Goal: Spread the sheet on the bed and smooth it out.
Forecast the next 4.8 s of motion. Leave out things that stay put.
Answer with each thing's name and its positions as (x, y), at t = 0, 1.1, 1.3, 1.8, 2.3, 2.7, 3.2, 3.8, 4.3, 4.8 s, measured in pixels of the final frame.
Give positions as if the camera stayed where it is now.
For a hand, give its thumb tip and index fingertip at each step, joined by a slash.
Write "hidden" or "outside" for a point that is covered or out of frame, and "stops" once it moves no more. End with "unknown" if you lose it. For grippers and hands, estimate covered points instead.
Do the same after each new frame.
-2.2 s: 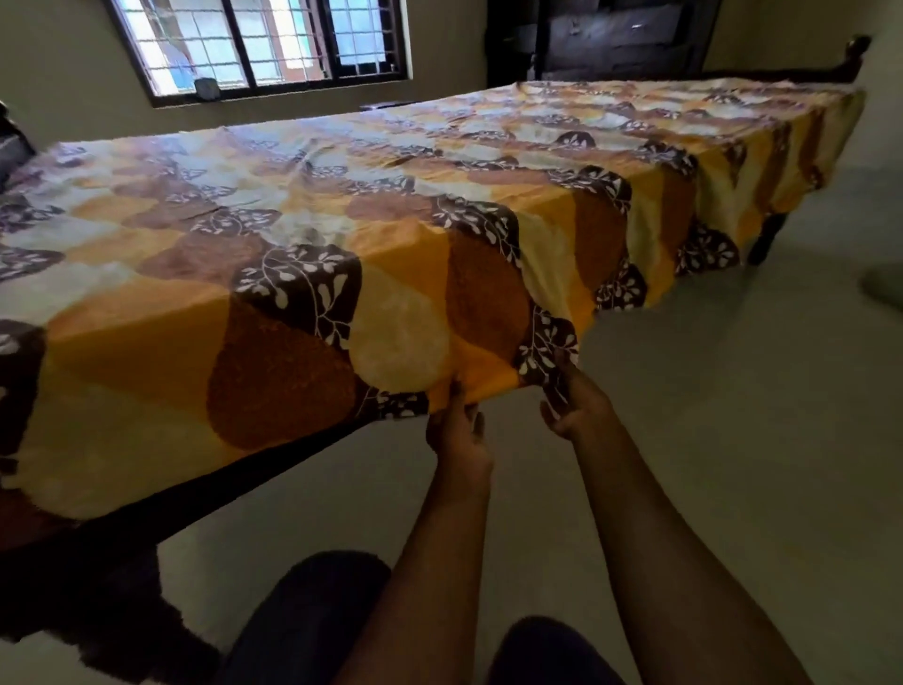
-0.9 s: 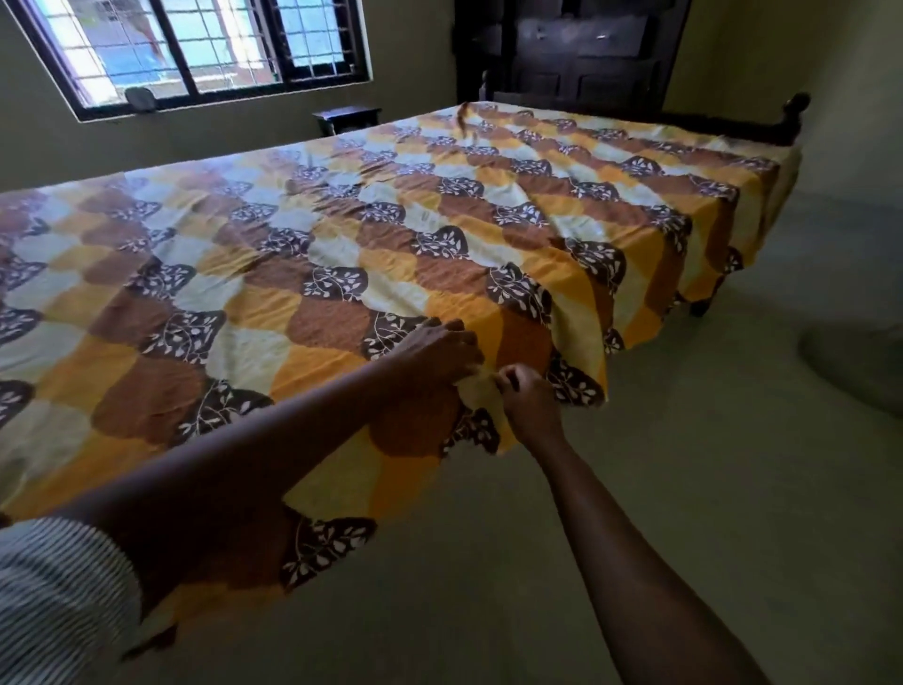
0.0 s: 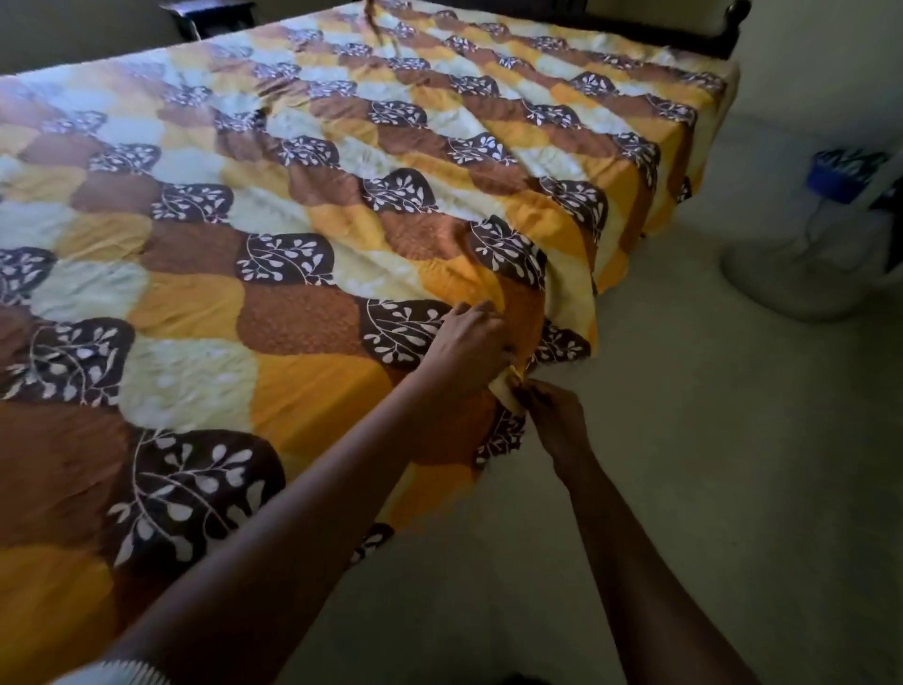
orange and brown patterned bedsheet: (339, 212) (278, 417) (246, 476) (244, 471) (226, 462) (165, 536) (153, 487) (158, 464) (181, 518) (169, 485)
left hand: (520, 347)/(520, 330) (317, 583)/(310, 573) outside outside/(250, 621) outside/(235, 665) outside outside (227, 637)/(210, 635) outside/(205, 668) outside/(191, 674)
right hand: (512, 384)/(505, 378) (405, 489)/(405, 489) (414, 574)/(414, 570) (379, 548)/(335, 547) (359, 544)/(337, 530) (307, 589)/(265, 594) (327, 601)/(316, 580) (320, 546)/(328, 554) (348, 591)/(312, 588) (324, 533)/(282, 525)

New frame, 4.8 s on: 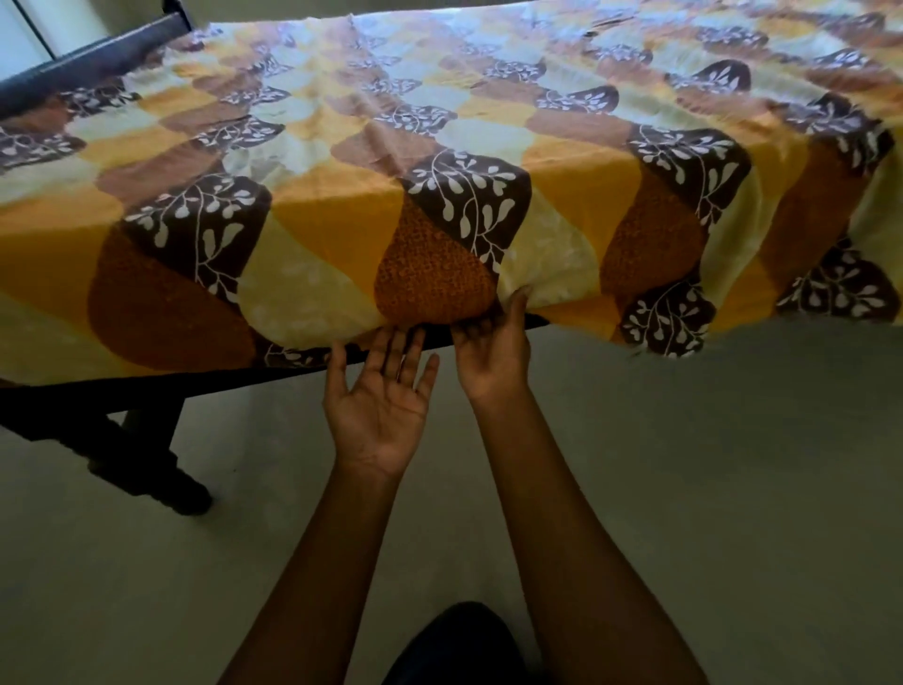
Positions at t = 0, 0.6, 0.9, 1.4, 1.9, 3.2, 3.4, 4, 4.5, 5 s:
orange and brown patterned bedsheet: (451, 162) (534, 139) (548, 153) (565, 143) (487, 150) (492, 158) (518, 153) (573, 157) (475, 165) (417, 164)
left hand: (346, 336)/(396, 318) (517, 310)/(552, 300) (503, 318)/(548, 299) (513, 304)/(549, 284) (342, 382)/(372, 354) (496, 349)/(521, 336) (515, 310)/(542, 300) (510, 317)/(537, 299) (342, 388)/(351, 362) (255, 349)/(316, 299)
right hand: (518, 294)/(485, 285) (610, 324)/(600, 323) (621, 329)/(624, 331) (659, 255)/(620, 238) (520, 348)/(497, 336) (594, 345)/(576, 328) (624, 337)/(597, 315) (661, 273)/(613, 260) (508, 353)/(486, 341) (469, 283)/(449, 280)

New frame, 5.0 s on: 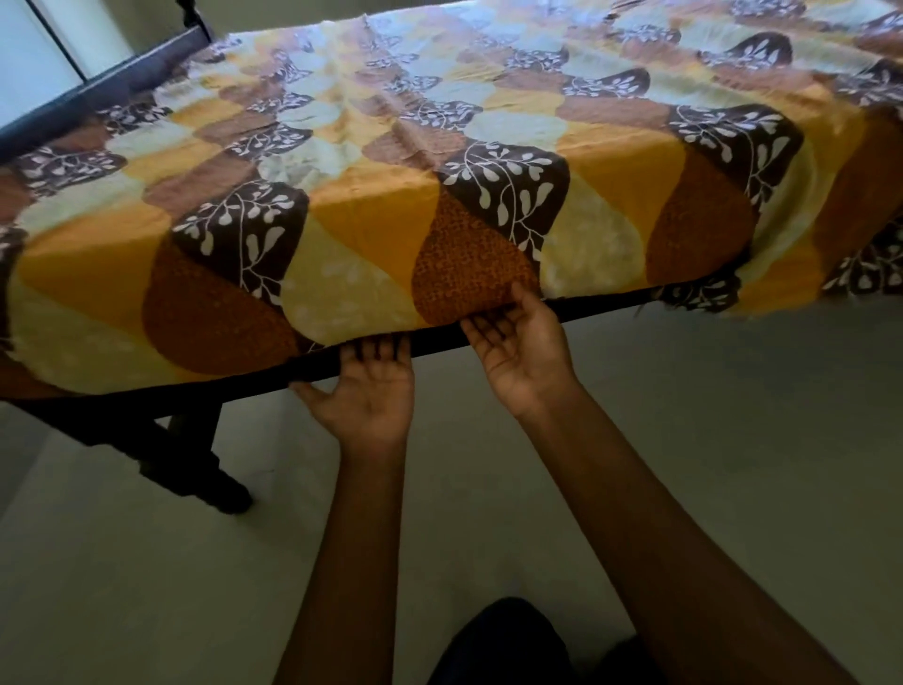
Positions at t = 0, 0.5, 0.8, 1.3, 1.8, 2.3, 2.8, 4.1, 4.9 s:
orange and brown patterned bedsheet: (451, 162) (467, 161) (467, 161) (467, 161) outside outside outside (816, 93) (829, 94)
left hand: (298, 354)/(354, 303) (396, 383)/(412, 363) (560, 342)/(573, 315) (880, 141)/(891, 150) outside outside outside (872, 224)/(898, 222) (834, 251)/(851, 247)
right hand: (509, 281)/(486, 279) (517, 328)/(499, 318) (620, 322)/(604, 309) outside/(895, 166) outside outside outside outside outside/(889, 256)

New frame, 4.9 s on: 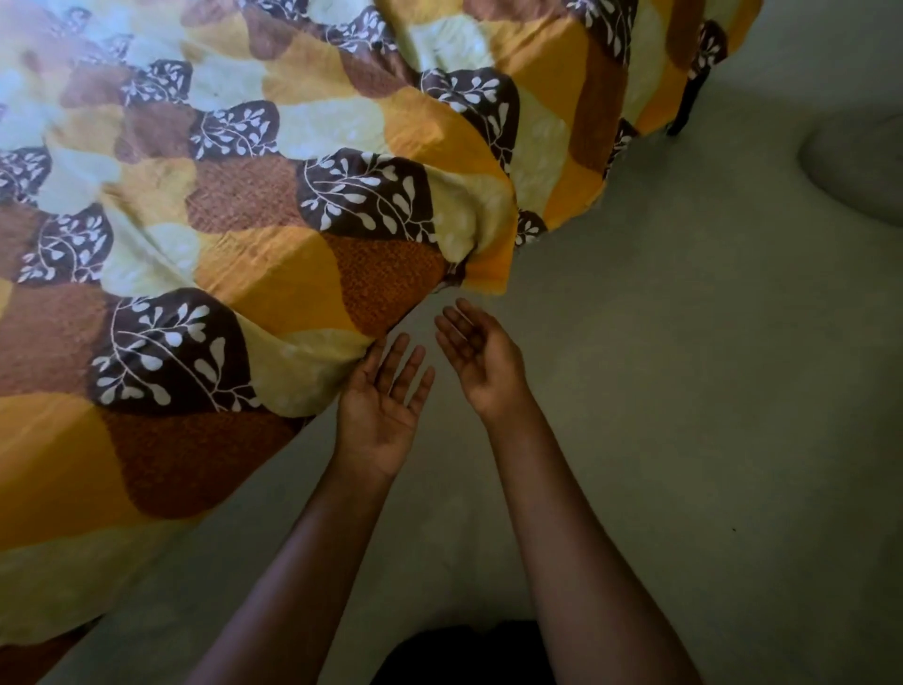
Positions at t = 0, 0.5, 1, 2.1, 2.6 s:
orange and brown patterned bedsheet: (282, 205) (282, 205) (43, 120) (58, 4) outside
right hand: (466, 308)/(449, 303) (342, 240)/(321, 231) (221, 249)/(224, 222) (271, 230)/(273, 204) outside

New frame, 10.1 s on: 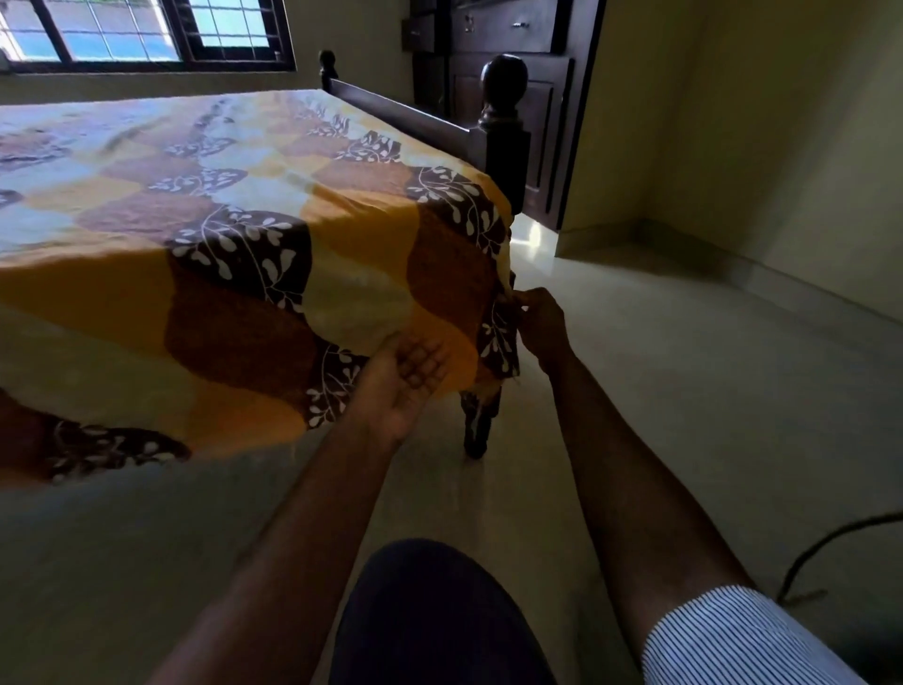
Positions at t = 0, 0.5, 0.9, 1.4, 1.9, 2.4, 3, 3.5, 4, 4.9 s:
orange and brown patterned bedsheet: (226, 247) (250, 237) (255, 233) (245, 239) (249, 234) (187, 240) (106, 260) (90, 259) (86, 243) outside
left hand: (408, 331)/(433, 333) (369, 321)/(404, 315) (364, 320)/(403, 316) (364, 330)/(386, 326) (343, 340)/(371, 330) (224, 432)/(229, 416) (165, 436)/(171, 441) (147, 399)/(215, 378) (174, 359)/(212, 333) outside
right hand: (502, 301)/(506, 306) (494, 304)/(476, 295) (497, 290)/(483, 283) (494, 315)/(471, 305) (493, 284)/(474, 272) (320, 383)/(322, 381) (299, 389)/(297, 404) (335, 362)/(319, 369) (341, 314)/(314, 324) (138, 378)/(121, 373)

